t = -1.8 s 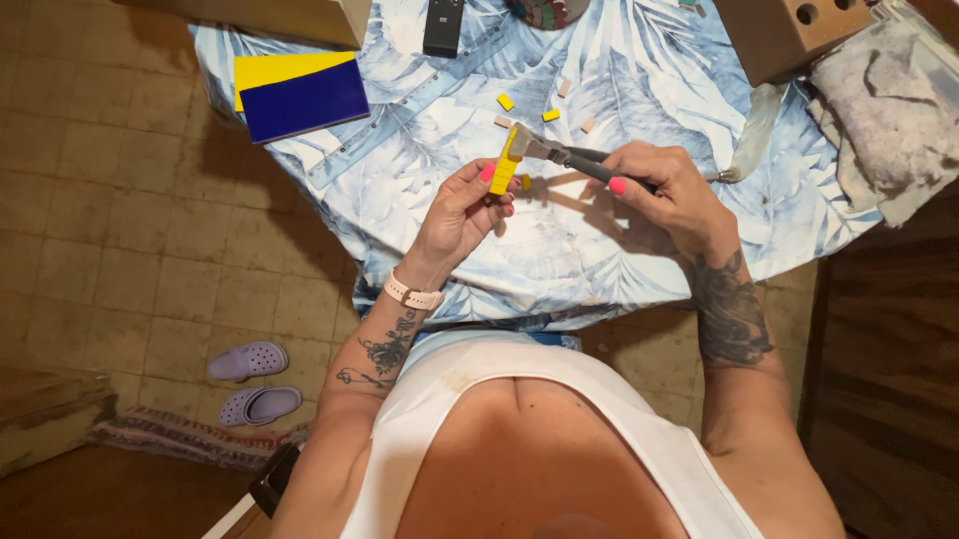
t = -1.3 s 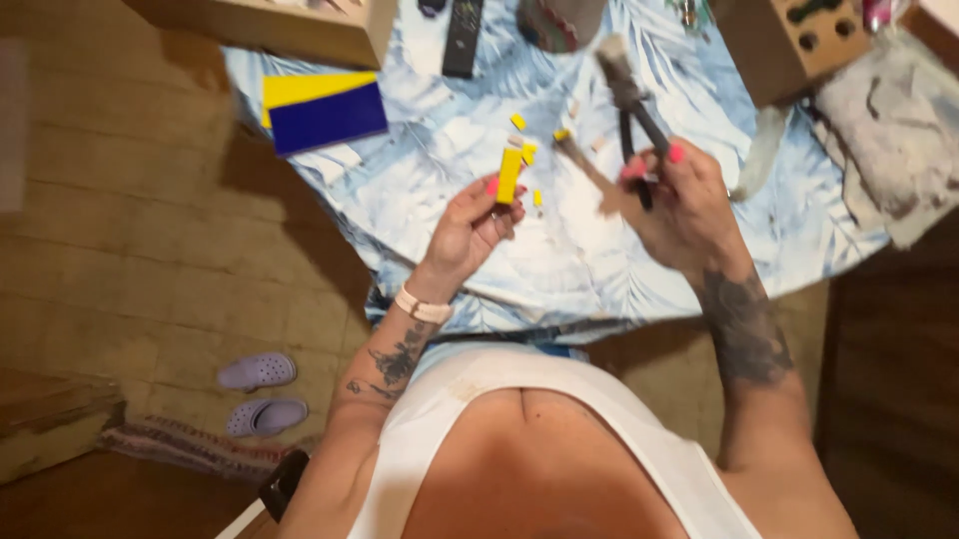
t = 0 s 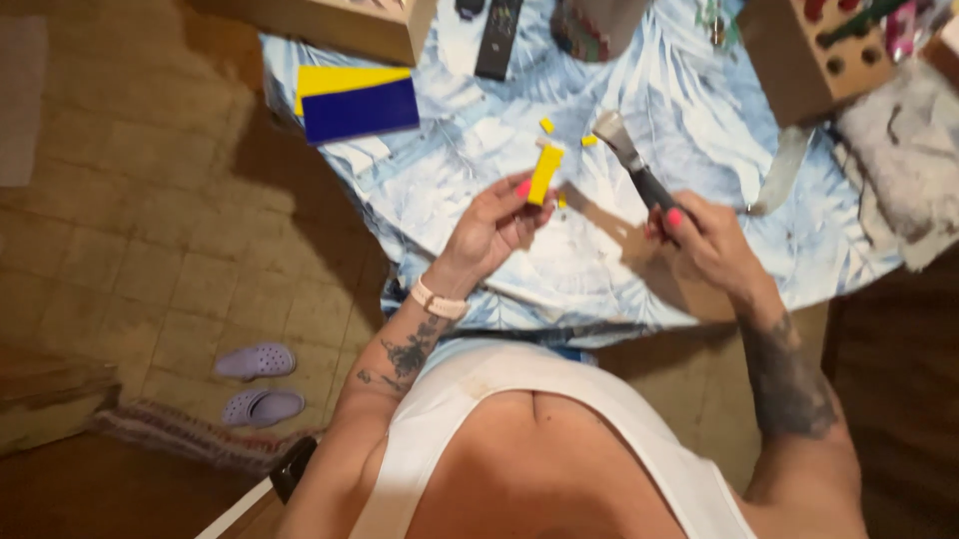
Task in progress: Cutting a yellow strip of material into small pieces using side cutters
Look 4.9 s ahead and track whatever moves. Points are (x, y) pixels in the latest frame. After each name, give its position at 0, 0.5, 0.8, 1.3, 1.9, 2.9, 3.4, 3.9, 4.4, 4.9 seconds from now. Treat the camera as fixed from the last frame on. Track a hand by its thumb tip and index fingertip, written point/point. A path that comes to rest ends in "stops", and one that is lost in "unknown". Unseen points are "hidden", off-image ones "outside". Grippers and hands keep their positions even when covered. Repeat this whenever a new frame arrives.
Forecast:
black-handled cutting pliers: (641, 177) (612, 188) stops
left hand: (525, 188)/(541, 175) (520, 192)/(535, 178) (527, 195)/(540, 186) (531, 195)/(543, 191) stops
right hand: (662, 215)/(653, 223) (638, 214)/(646, 227) (635, 211)/(642, 222) (639, 214)/(643, 223) (637, 215)/(642, 225) (643, 210)/(650, 224) (636, 215)/(642, 229) stops

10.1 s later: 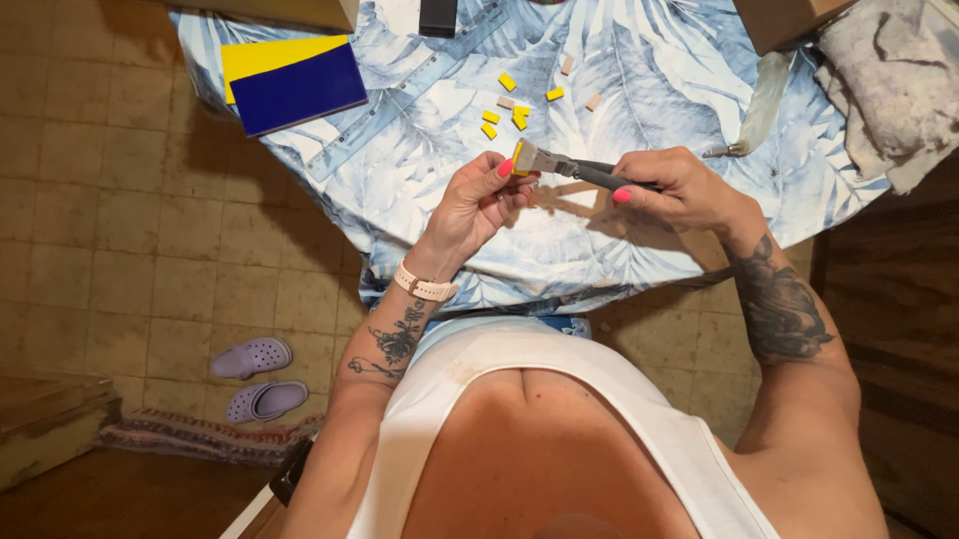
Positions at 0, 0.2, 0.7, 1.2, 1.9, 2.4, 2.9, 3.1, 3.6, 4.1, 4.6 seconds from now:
black-handled cutting pliers: (581, 169) (581, 171) (591, 154) (619, 144) (612, 153) (609, 153) (610, 168) (604, 173) (601, 182) (602, 171) (607, 175)
yellow tile strip: (517, 157) (517, 157) (517, 159) (507, 139) (499, 130) (502, 137) (507, 147) (514, 152) (527, 171) (533, 161) (536, 163)
left hand: (505, 163)/(508, 168) (504, 163)/(507, 167) (500, 161)/(510, 158) (504, 154)/(507, 120) (489, 138)/(490, 119) (499, 151)/(505, 117) (522, 158)/(503, 106) (529, 169)/(513, 112) (530, 179)/(534, 127) (528, 176)/(539, 137) (525, 168)/(538, 146)
right hand: (612, 195)/(623, 201) (612, 194)/(622, 203) (624, 182)/(626, 185) (645, 178)/(641, 187) (642, 186)/(641, 205) (643, 185)/(642, 204) (646, 189)/(645, 215) (643, 195)/(642, 216) (641, 199)/(622, 215) (643, 194)/(640, 207) (645, 193)/(648, 210)

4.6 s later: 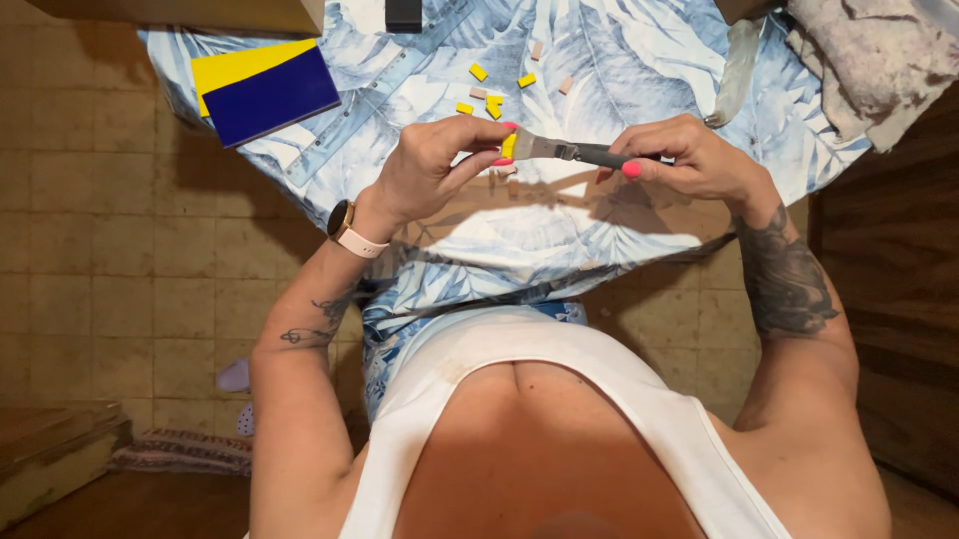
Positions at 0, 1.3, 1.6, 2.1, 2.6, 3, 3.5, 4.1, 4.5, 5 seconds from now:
black-handled cutting pliers: (583, 153) (574, 160) (573, 160) (568, 165) (572, 139) (570, 138) (568, 135) (565, 132) (563, 128) (566, 98)
yellow tile strip: (509, 145) (509, 158) (507, 156) (506, 161) (503, 125) (504, 123) (505, 123) (501, 121) (499, 122) (504, 101)
left hand: (499, 151)/(510, 128) (500, 167)/(507, 146) (497, 163)/(509, 143) (493, 168)/(503, 150) (492, 147)/(503, 108) (466, 117)/(496, 104) (467, 121)/(498, 101) (461, 119)/(492, 105) (461, 119)/(487, 102) (427, 93)/(436, 56)
right hand: (622, 167)/(627, 184) (618, 175)/(624, 188) (618, 174)/(624, 186) (613, 179)/(619, 192) (622, 167)/(614, 147) (625, 161)/(625, 163) (628, 159)/(618, 159) (606, 168)/(604, 126) (605, 166)/(616, 153) (596, 147)/(626, 139)

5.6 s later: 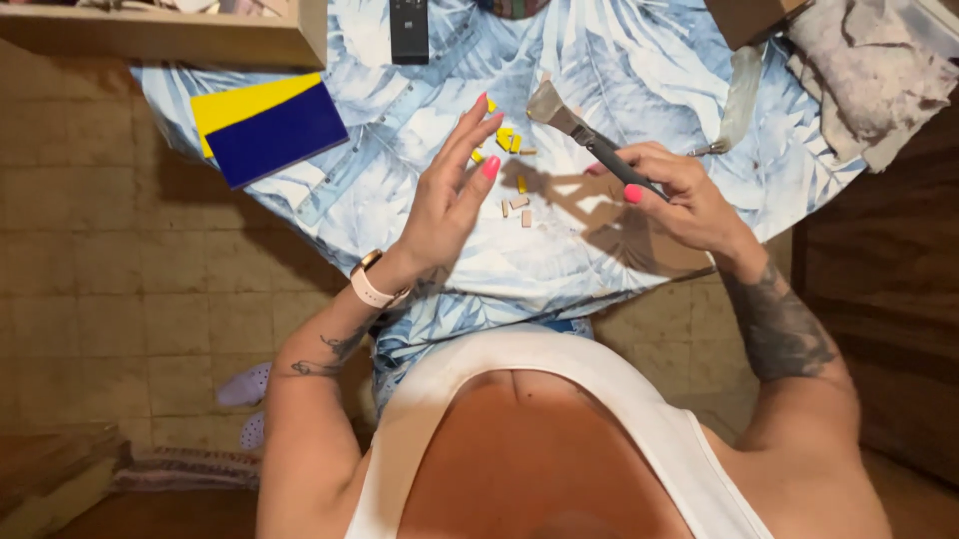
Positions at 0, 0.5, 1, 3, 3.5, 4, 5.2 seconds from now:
black-handled cutting pliers: (596, 145) (652, 35) (644, 7) (668, 60) stops
small yellow tile piece: (521, 184) (521, 184) (521, 184) (521, 184) (521, 184) (524, 184) (532, 149)
left hand: (493, 164)/(501, 114) (457, 179)/(449, 126) (448, 183)/(441, 133) unknown
right hand: (626, 189)/(607, 191) (664, 93)/(658, 119) (647, 51)/(674, 50) (509, 153)/(502, 122) (544, 154)/(530, 142) (529, 190)/(526, 176) (563, 87)/(553, 80)

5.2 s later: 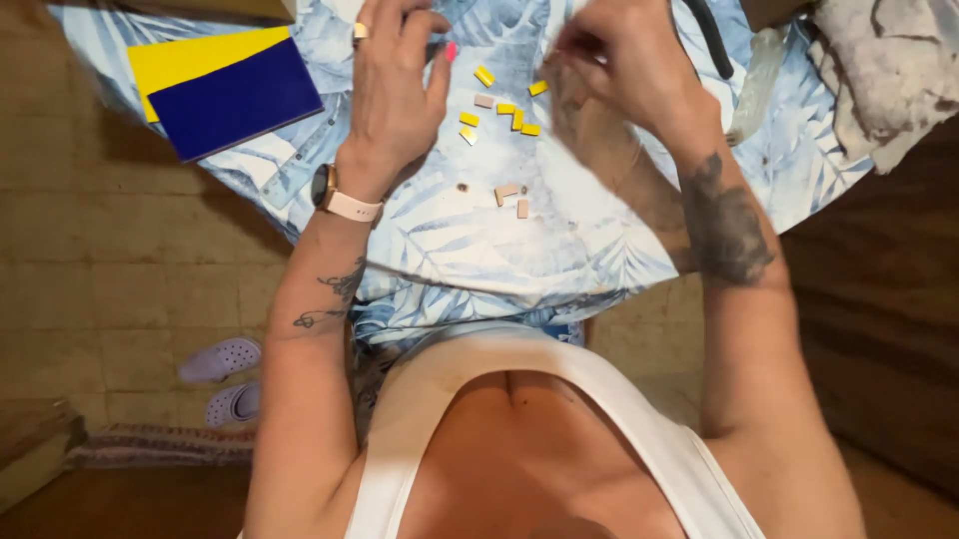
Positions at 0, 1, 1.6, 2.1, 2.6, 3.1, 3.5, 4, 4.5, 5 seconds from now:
small yellow tile piece with beige back: hidden (542, 45) (552, 95) (557, 84) (557, 84) (557, 84) (557, 84) hidden hidden hidden
small yellow tile piece with beige back: hidden hidden hidden (583, 88) (549, 115) (551, 103) (551, 103) hidden hidden hidden
small yellow tile piece with beige back: (508, 190) (508, 190) (508, 190) (508, 190) (508, 190) (510, 180) (539, 149) (536, 108) (536, 102) (535, 99)
small yellow tile piece with beige back: (499, 196) (499, 196) (499, 196) (499, 196) (499, 196) (499, 196) (500, 193) (498, 131) (508, 119) hidden
left hand: (443, 43)/(441, 29) (447, 55)/(452, 29) (484, 91)/(477, 86) (486, 91)/(474, 84) (500, 91)/(482, 92) (505, 92)/(486, 86) (507, 208)/(491, 176) (501, 127)/(494, 111) (517, 121)/(514, 97) (514, 112)/(502, 74)
right hand: (572, 55)/(561, 46) (562, 50)/(544, 33) (564, 84)/(543, 84) (584, 101)/(588, 71) (549, 109)/(544, 103) (518, 183)/(515, 165) (545, 155)/(547, 154) (542, 107)/(554, 113) (543, 85)/(557, 93) (539, 98)/(538, 94)

